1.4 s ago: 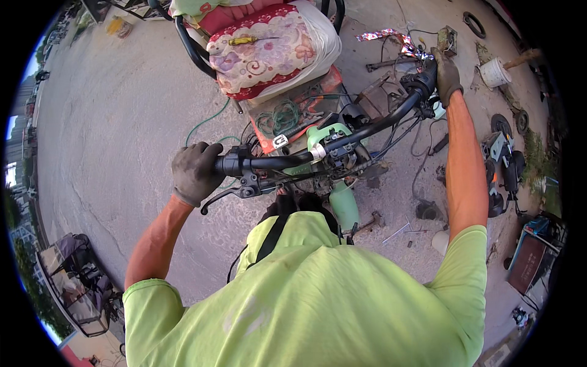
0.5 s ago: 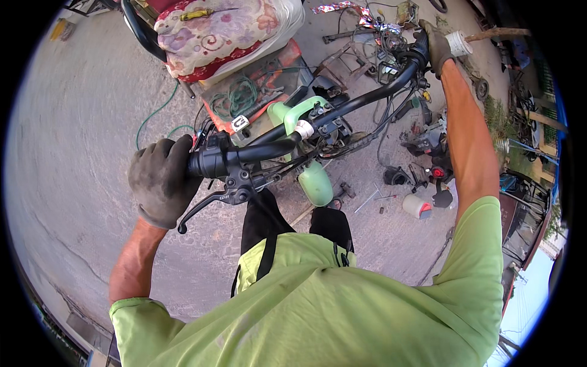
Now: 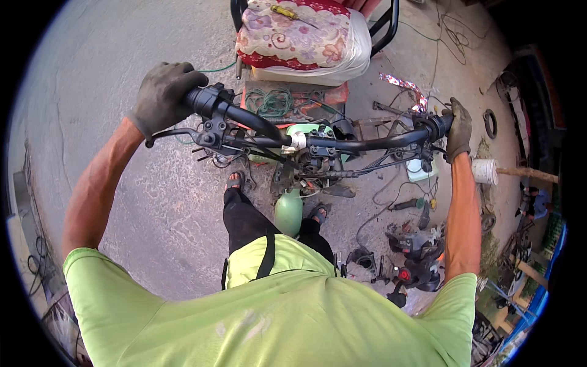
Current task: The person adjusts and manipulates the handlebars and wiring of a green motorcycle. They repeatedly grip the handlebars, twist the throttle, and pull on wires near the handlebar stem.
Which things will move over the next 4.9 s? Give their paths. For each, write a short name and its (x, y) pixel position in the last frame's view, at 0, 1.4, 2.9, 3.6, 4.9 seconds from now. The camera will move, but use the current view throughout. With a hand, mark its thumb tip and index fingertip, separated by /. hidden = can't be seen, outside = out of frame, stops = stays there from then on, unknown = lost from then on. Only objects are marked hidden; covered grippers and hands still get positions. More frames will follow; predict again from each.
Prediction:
left hand: (194, 99)/(202, 81) (175, 69)/(159, 79) (176, 64)/(166, 76) (178, 60)/(168, 71) (179, 60)/(172, 71)
right hand: (452, 112)/(451, 100) (439, 91)/(435, 89) (446, 93)/(440, 93) stops

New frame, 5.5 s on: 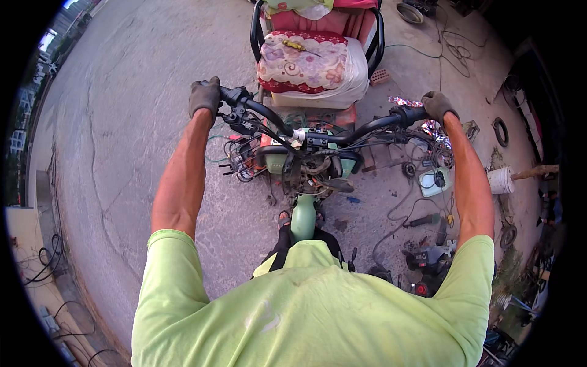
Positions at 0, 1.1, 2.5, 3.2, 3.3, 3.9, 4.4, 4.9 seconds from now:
right hand: (423, 101)/(422, 96) (329, 134)/(330, 131) (331, 138)/(338, 138) (332, 138)/(337, 136) (334, 137)/(340, 136) (333, 138)/(339, 139) (336, 138)/(339, 137) (331, 138)/(336, 136)

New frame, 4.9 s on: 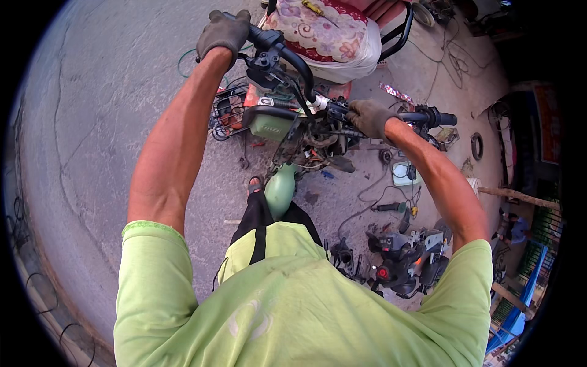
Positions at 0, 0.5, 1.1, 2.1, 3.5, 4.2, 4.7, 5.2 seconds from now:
left hand: (244, 15)/(218, 21) (261, 24)/(249, 23) (282, 53)/(267, 38) (262, 50)/(262, 33) (256, 60)/(260, 37) (259, 61)/(265, 40) (252, 56)/(261, 33) (253, 55)/(262, 34)
right hand: (348, 114)/(351, 113) (345, 113)/(348, 113) (346, 113)/(355, 119) (350, 112)/(360, 123) (348, 106)/(352, 126) (351, 105)/(350, 120) (352, 101)/(346, 113) (352, 100)/(345, 112)

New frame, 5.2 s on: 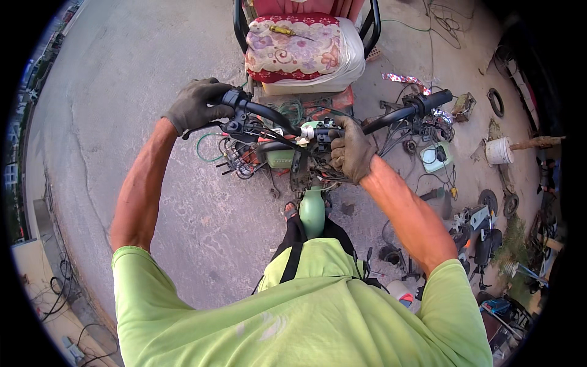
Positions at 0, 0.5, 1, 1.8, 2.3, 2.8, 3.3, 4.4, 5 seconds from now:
right hand: (336, 117)/(332, 132) (337, 131)/(336, 145) (324, 134)/(329, 139) (326, 128)/(332, 145) (327, 130)/(333, 133) (324, 130)/(331, 127) (322, 129)/(335, 129) (322, 136)/(338, 142) (330, 111)/(333, 115)

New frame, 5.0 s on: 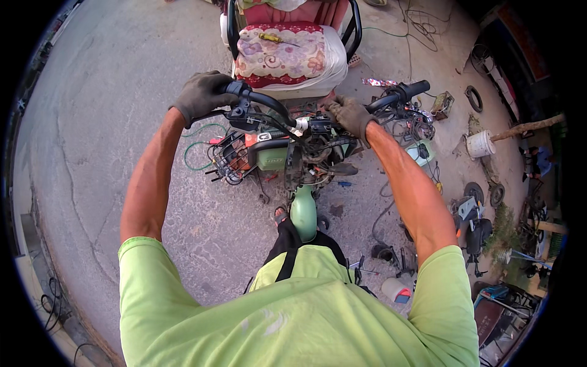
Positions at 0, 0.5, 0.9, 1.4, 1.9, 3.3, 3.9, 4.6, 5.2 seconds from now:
right hand: (324, 105)/(326, 110) (322, 106)/(324, 107) (329, 112)/(332, 113) (327, 114)/(330, 114) (322, 114)/(330, 116) (321, 109)/(339, 121) (343, 108)/(346, 106) (345, 117)/(349, 119) (346, 118)/(346, 118)

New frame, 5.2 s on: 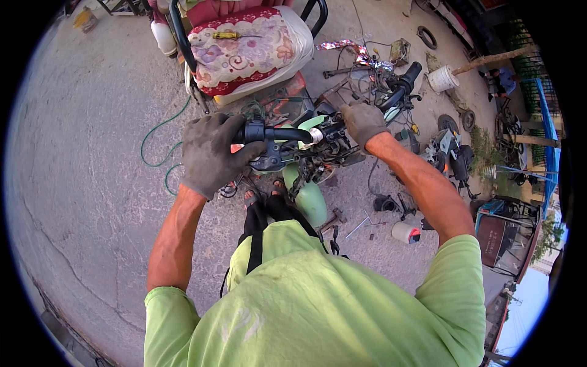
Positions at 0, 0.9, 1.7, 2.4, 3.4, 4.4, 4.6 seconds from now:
left hand: (261, 147)/(243, 119) (260, 146)/(245, 117) (260, 149)/(242, 119) (258, 152)/(241, 121) (246, 153)/(242, 122) stops
right hand: (349, 115)/(347, 113) (333, 121)/(339, 123) (317, 126)/(316, 134) (307, 135)/(304, 127) (287, 110)/(292, 114) (285, 101)/(286, 104) (285, 96)/(287, 98)

